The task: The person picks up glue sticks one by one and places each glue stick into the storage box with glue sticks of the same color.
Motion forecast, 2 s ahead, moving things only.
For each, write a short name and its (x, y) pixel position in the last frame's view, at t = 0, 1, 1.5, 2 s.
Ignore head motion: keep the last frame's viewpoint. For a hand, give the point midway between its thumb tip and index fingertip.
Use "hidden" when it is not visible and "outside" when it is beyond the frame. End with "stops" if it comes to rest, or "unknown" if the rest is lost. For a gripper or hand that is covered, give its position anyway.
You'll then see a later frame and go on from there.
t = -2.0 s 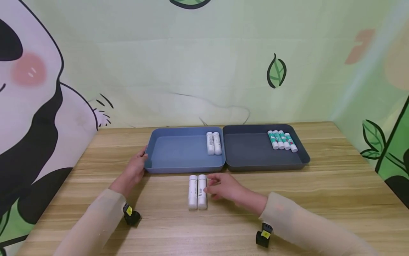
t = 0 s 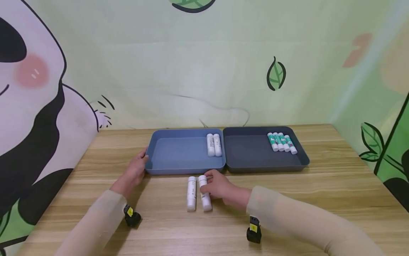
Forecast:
white glue stick: (205, 193) (203, 148) (202, 116) (202, 97)
right hand: (201, 179) (200, 137) (200, 109) (200, 92)

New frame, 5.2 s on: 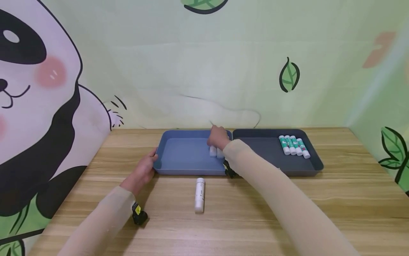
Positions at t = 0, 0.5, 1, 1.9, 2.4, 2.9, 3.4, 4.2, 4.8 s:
white glue stick: (199, 196) (199, 196) (199, 196) (199, 196) (199, 196) (199, 196) (199, 195) (201, 195) (197, 181)
right hand: (209, 139) (207, 130) (211, 114) (206, 155) (203, 175) (200, 178) (198, 180) (198, 182) (193, 169)

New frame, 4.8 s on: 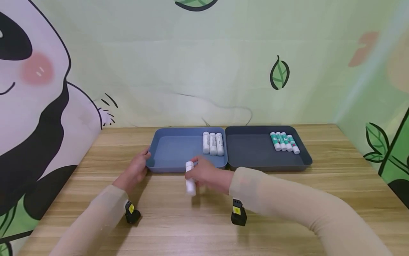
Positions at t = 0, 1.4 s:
white glue stick: (190, 178) (195, 103)
right hand: (187, 167) (192, 98)

